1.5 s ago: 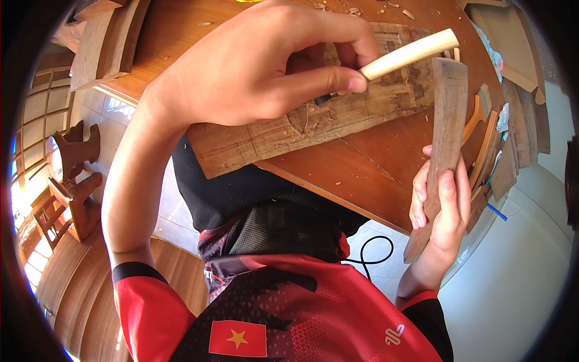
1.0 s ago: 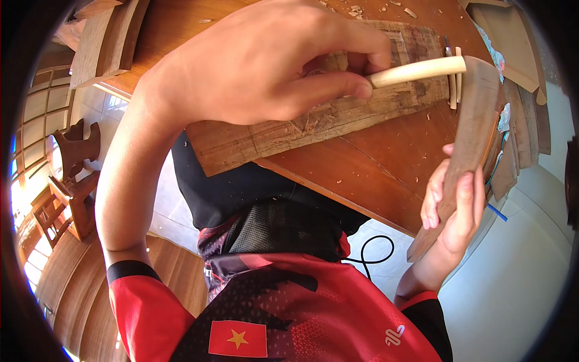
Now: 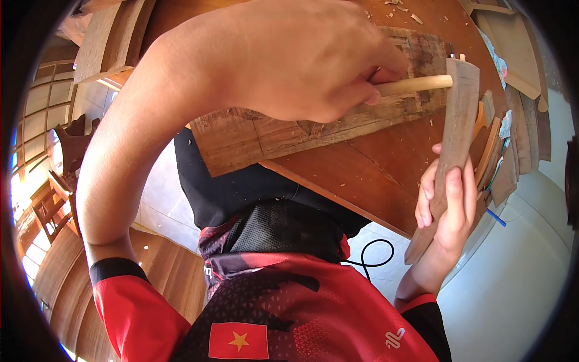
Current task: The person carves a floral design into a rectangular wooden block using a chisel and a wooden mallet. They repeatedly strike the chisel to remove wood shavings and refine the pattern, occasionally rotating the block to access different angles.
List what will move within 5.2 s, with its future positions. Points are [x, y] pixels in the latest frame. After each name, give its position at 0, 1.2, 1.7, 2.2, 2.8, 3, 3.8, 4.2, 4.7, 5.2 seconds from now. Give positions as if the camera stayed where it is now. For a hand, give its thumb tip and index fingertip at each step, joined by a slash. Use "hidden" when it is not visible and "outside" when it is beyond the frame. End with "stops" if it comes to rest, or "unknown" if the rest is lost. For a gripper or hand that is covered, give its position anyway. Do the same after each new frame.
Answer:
chisel with pale wooden handle: [398, 88] [267, 18] [250, 11] [265, 1] [269, 6] [276, 7] [303, 28] [411, 80] [450, 141] [472, 147]
flat wooden mallet stick: [453, 152] [437, 140] [362, 126] [352, 131] [351, 90] [357, 82] [451, 124] [465, 125] [481, 147] [486, 166]
left hand: [389, 88]/[374, 81] [281, 54]/[274, 42] [277, 24]/[274, 25] [294, 18]/[286, 20] [299, 25]/[294, 25] [309, 25]/[297, 32] [327, 50]/[306, 44] [381, 105]/[380, 83] [341, 130]/[358, 113] outside
right hand: [464, 167]/[442, 146] [411, 165]/[420, 135] [336, 176]/[368, 111] [323, 177]/[363, 114] [346, 127]/[375, 99] [343, 116]/[376, 90] [436, 123]/[449, 125] [433, 129]/[445, 104] [459, 134]/[463, 117] [494, 145]/[490, 123]

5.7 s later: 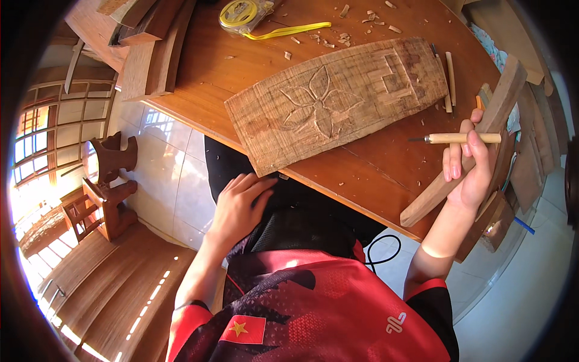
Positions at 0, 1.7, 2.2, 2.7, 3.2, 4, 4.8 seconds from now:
chisel with pale wooden handle: [455, 138] [411, 120] [384, 95] [380, 79] [372, 76] [362, 70] [369, 76]
flat wooden mallet stick: [475, 148] [451, 121] [423, 87] [419, 83] [450, 83] [450, 97] [465, 106]
left hand: [270, 195]/[273, 184] [281, 115]/[308, 100] [283, 90]/[314, 81] [350, 100]/[365, 86] [340, 100]/[352, 89] [348, 96]/[363, 76] [351, 93]/[363, 75]
right hand: [474, 131]/[470, 112] [425, 117]/[424, 114] [388, 86]/[394, 89] [371, 76]/[383, 70] [446, 42]/[411, 36] [470, 82]/[440, 75] [466, 68]/[437, 66]

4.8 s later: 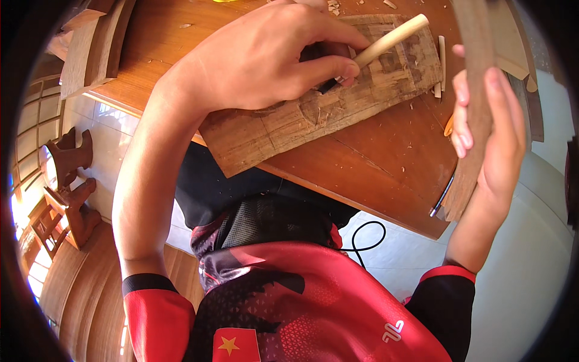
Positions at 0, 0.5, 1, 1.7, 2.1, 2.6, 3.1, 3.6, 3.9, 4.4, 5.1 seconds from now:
chisel with pale wooden handle: [373, 52] [372, 53] [362, 60] [261, 81] [272, 77] [344, 51] [332, 47] [338, 50] [354, 53] [325, 65] [282, 148]
flat wooden mallet stick: [478, 104] [456, 106] [453, 106] [442, 115] [440, 117] [438, 119] [434, 119] [442, 120] [513, 130] [439, 111] [459, 135]
left hand: [351, 70]/[361, 50] [353, 80]/[360, 49] [323, 89]/[334, 82] [281, 92]/[296, 90] [285, 87]/[300, 89] [309, 70]/[332, 64] [308, 70]/[322, 68] [309, 72]/[323, 71] [309, 74]/[324, 71] [306, 85]/[325, 75] [279, 124]/[311, 106]
right hand: [490, 68]/[450, 54] [472, 69]/[437, 59] [465, 86]/[431, 75] [453, 115]/[424, 101] unknown

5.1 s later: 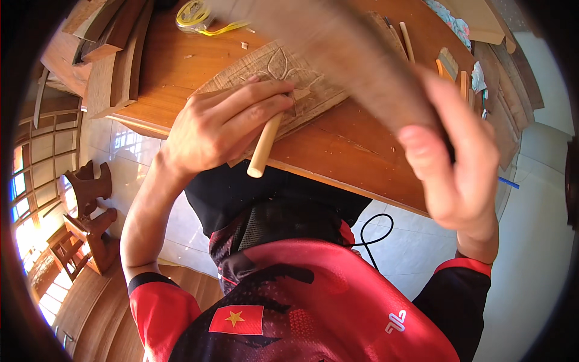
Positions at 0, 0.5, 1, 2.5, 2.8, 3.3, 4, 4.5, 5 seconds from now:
chisel with pale wooden handle: [268, 138] [262, 111] [261, 49] [297, 71] [299, 74] [292, 73] [269, 76] [293, 75] [316, 73]
flat wooden mallet stick: [375, 77] [438, 90] [396, 68] [365, 68] [382, 52] [397, 68] [387, 80] [398, 76] [399, 76]
left hand: [264, 121]/[284, 101] [260, 108]/[281, 85] [259, 71]/[272, 62] [283, 91]/[288, 80] [283, 92]/[285, 80] [282, 97]/[284, 82] [276, 91]/[280, 83] [284, 97]/[286, 90] [298, 96]/[297, 82]
right hand: [402, 136]/[399, 65] [436, 150]/[433, 64] [409, 95]/[403, 55] [396, 101]/[394, 49] [377, 117]/[387, 58] [406, 113]/[410, 86] [394, 115]/[396, 89] [409, 115]/[404, 74] [404, 110]/[408, 59]

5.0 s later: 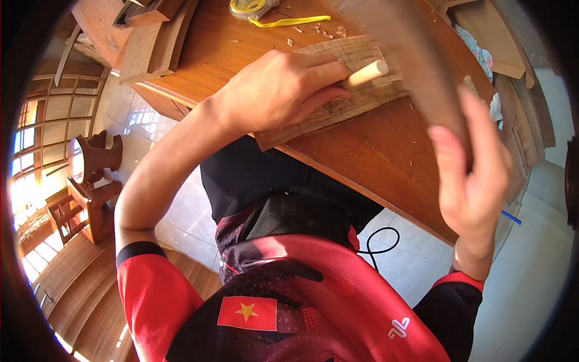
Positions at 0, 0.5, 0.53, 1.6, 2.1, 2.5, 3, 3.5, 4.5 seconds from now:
chisel with pale wooden handle: [356, 78] [283, 63] [286, 63] [342, 79] [355, 75] [360, 79] [296, 54] [311, 77] [359, 74]
flat wooden mallet stick: [432, 91] [425, 105] [426, 105] [406, 109] [452, 97] [449, 96] [441, 116] [425, 119] [493, 102]
left hand: [337, 96]/[338, 83] [308, 86]/[312, 80] [308, 85]/[312, 79] [326, 102]/[332, 92] [328, 95]/[334, 84] [335, 99]/[333, 87] [307, 83]/[314, 70] [313, 93]/[323, 87] [336, 99]/[327, 88]
right hand: [433, 120]/[441, 77] [431, 141]/[433, 116] [430, 141]/[432, 116] [420, 142]/[417, 108] [449, 138]/[450, 93] [437, 133]/[441, 89] [448, 153]/[445, 120] [430, 156]/[431, 131] [462, 136]/[457, 97]

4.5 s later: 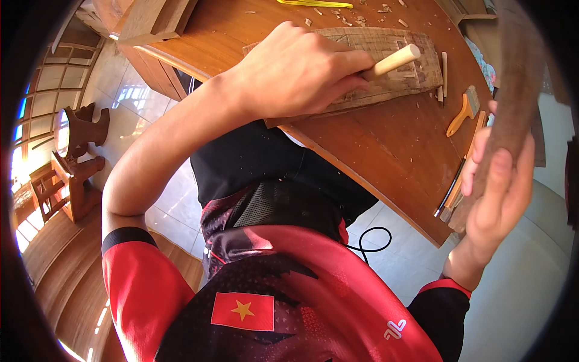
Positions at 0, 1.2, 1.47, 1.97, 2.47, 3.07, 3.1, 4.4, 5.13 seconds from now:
chisel with pale wooden handle: [384, 66] [365, 43] [393, 59] [415, 75] [409, 62] [441, 101] [448, 103] [408, 85] [397, 44]
flat wooden mallet stick: [512, 118] [435, 109] [437, 108] [468, 122] [467, 102] [490, 134] [493, 142] [475, 75] [460, 43]
left hand: [356, 87]/[348, 74] [350, 70]/[352, 59] [368, 79]/[365, 65] [396, 85]/[390, 70] [386, 79]/[383, 63] [357, 98]/[380, 64] [348, 99]/[370, 65] [332, 64]/[347, 54] [371, 62]/[379, 55]
right hand: [481, 143]/[477, 106] [435, 125]/[430, 109] [440, 124]/[432, 106] [462, 133]/[455, 115] [447, 98]/[445, 85] [473, 125]/[470, 123] [479, 130]/[475, 128] [443, 84]/[446, 76] [415, 31]/[424, 23]

